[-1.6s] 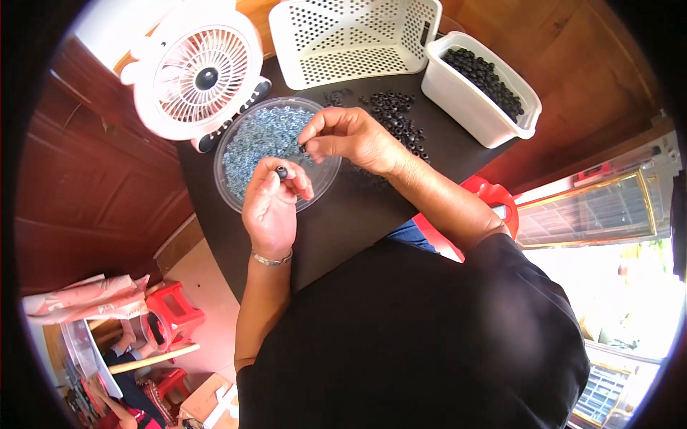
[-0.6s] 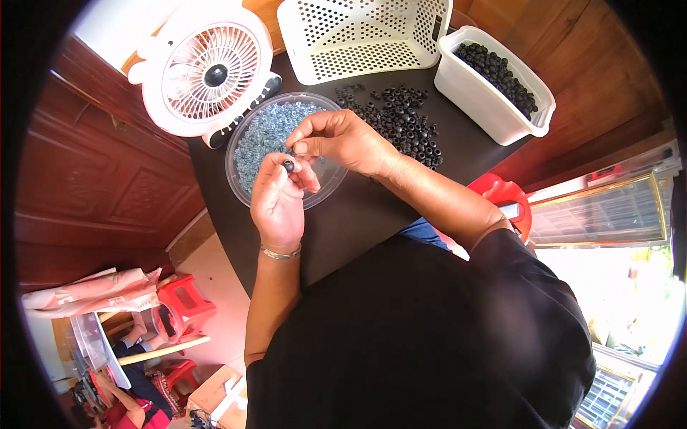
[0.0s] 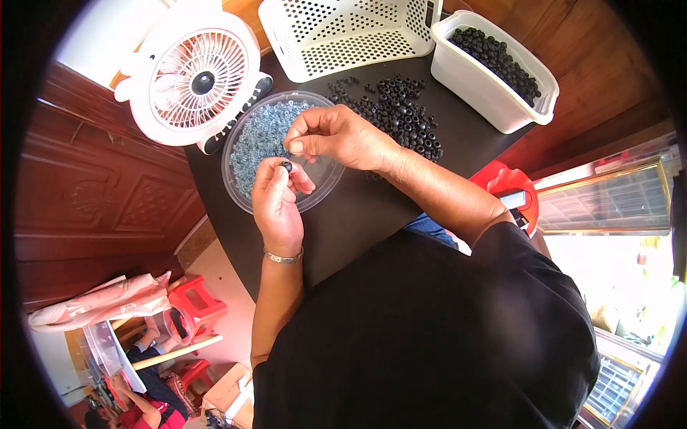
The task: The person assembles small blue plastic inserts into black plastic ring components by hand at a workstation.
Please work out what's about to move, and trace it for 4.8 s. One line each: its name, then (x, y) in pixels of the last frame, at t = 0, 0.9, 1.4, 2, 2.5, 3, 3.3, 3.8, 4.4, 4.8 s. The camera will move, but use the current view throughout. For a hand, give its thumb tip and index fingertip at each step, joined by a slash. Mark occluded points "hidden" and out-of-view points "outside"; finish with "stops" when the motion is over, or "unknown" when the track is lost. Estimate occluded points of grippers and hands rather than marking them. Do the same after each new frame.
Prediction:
left hand: (277, 167)/(292, 166) (270, 167)/(283, 162) (272, 173)/(293, 154) (274, 172)/(294, 157) (281, 171)/(301, 164) (284, 171)/(301, 167) (287, 169)/(303, 168) stops
right hand: (291, 148)/(290, 149) (290, 176)/(283, 155) (295, 176)/(288, 154) (299, 174)/(288, 161) (304, 184)/(297, 167) (481, 40)/(491, 25) (454, 96)/(453, 88) (429, 127)/(422, 119) (417, 127)/(413, 118) (410, 121)/(410, 110)

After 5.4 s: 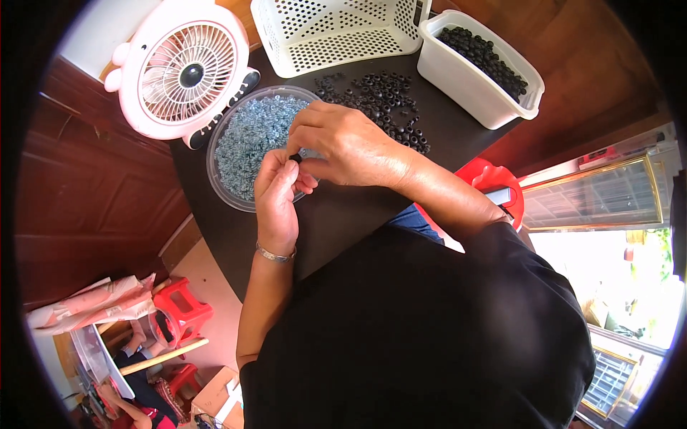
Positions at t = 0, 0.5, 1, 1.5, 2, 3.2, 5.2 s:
black plastic ring: (295, 159) (282, 158) (288, 160) (272, 159) (225, 165) (266, 155) (272, 160)
left hand: (289, 160)/(299, 158) (272, 163)/(287, 156) (278, 162)/(291, 157) (255, 161)/(276, 145) (215, 171)/(232, 168) (254, 158)/(269, 159) (258, 162)/(272, 161)
right hand: (309, 164)/(300, 149) (304, 165)/(296, 144) (298, 165)/(291, 149) (280, 170)/(270, 152) (300, 144)/(300, 142) (274, 135)/(267, 135) (376, 101)/(371, 103)

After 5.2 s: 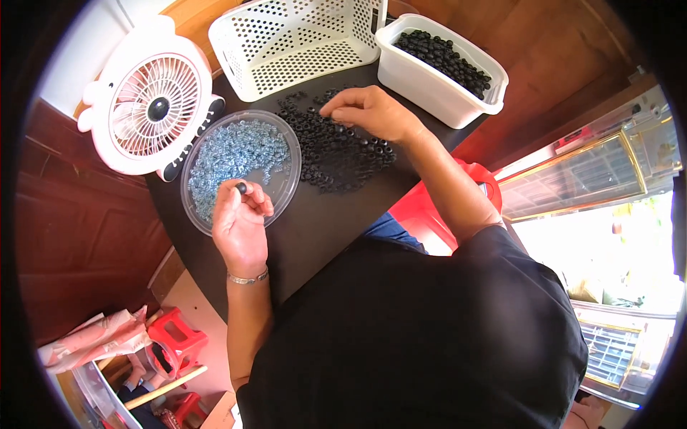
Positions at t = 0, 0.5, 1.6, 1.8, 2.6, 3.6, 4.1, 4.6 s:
black plastic ring: (242, 188) (233, 190) (248, 187) (251, 186) (263, 190) (262, 192) (257, 190) (251, 189)
left hand: (228, 192)/(242, 189) (221, 195)/(237, 190) (237, 189)/(252, 186) (238, 189)/(253, 187) (256, 189)/(265, 193) (251, 189)/(263, 194) (247, 189)/(259, 188) (243, 191)/(249, 190)
right hand: (338, 117)/(334, 119) (249, 178)/(247, 176) (255, 172)/(247, 175) (255, 172)/(250, 176) (259, 178)/(261, 180) (261, 185)/(262, 184) (256, 183)/(257, 181) (258, 200)/(254, 180)

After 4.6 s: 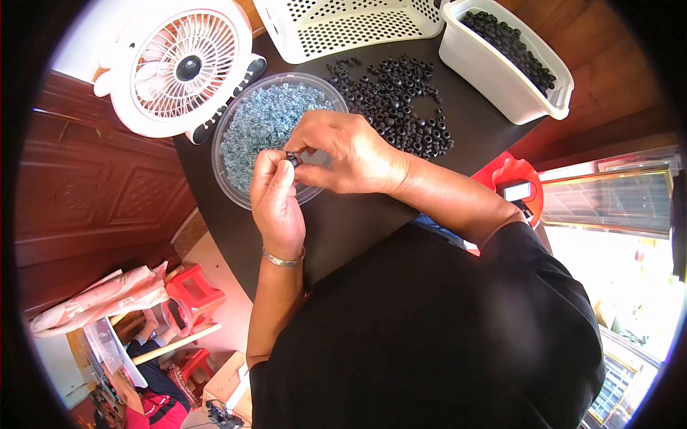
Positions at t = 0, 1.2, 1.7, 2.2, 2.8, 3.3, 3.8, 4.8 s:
black plastic ring: hidden hidden hidden hidden (292, 154) (231, 157) (242, 156) (276, 151)
left hand: (282, 161)/(289, 161) (282, 156)/(296, 159) (286, 155)/(299, 160) (291, 154)/(303, 157) (280, 153)/(299, 150) (224, 161)/(239, 154) (233, 160)/(248, 151) (269, 152)/(281, 147)
right hand: (299, 172)/(297, 150) (442, 82)/(441, 73) (411, 97)/(405, 85) (404, 101)/(400, 88) (304, 160)/(291, 146) (290, 138)/(287, 134) (307, 150)/(311, 143) (280, 132)/(281, 134)

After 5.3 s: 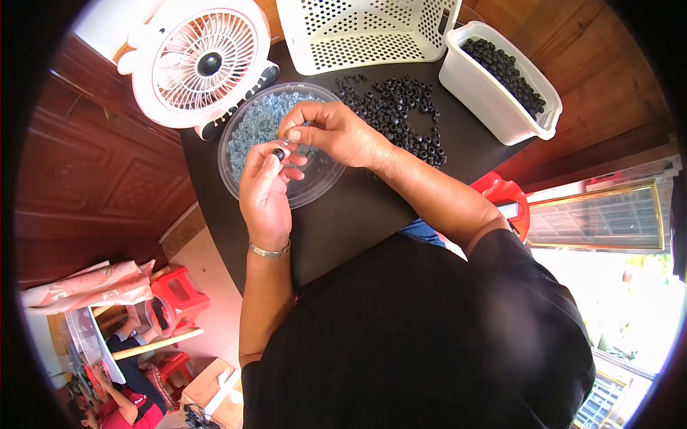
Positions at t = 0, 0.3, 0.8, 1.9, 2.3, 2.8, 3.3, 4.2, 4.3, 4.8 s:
black plastic ring: (278, 154) (290, 157) (279, 156) (285, 157) (277, 154) (308, 164) (281, 155) (307, 161) (307, 162) (283, 157)
left hand: (270, 155)/(285, 149) (284, 158)/(293, 154) (268, 156)/(283, 154) (275, 155)/(287, 158) (269, 152)/(282, 151) (305, 161)/(308, 163) (275, 155)/(286, 157) (309, 165)/(305, 161) (308, 165)/(304, 162) (274, 154)/(287, 157)
right hand: (289, 135)/(287, 139) (291, 140)/(295, 142) (290, 137)/(298, 142) (296, 150)/(301, 149) (298, 136)/(300, 135) (301, 149)/(310, 156) (298, 143)/(300, 140) (296, 146)/(309, 162) (298, 149)/(308, 161) (295, 150)/(297, 147)

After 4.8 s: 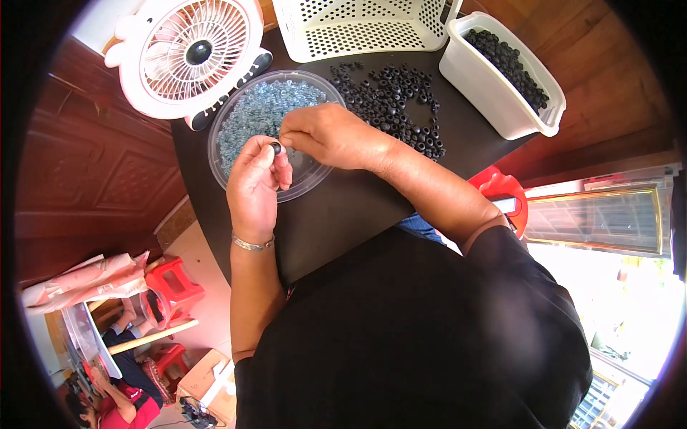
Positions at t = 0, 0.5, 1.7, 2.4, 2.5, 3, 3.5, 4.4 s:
black plastic ring: (275, 148) (294, 149) (298, 155) (263, 148) (258, 146) (296, 153) (269, 147) (276, 150)
left hand: (265, 145)/(278, 148) (291, 153)/(292, 149) (300, 160)/(297, 158) (251, 145)/(269, 148) (250, 146)/(266, 148) (295, 154)/(295, 156) (257, 146)/(274, 149) (264, 147)/(280, 151)
right hand: (287, 140)/(289, 137) (295, 122)/(304, 136) (285, 140)/(302, 156) (286, 133)/(295, 143) (289, 122)/(299, 139) (286, 130)/(300, 145) (288, 136)/(292, 137) (284, 137)/(294, 153)

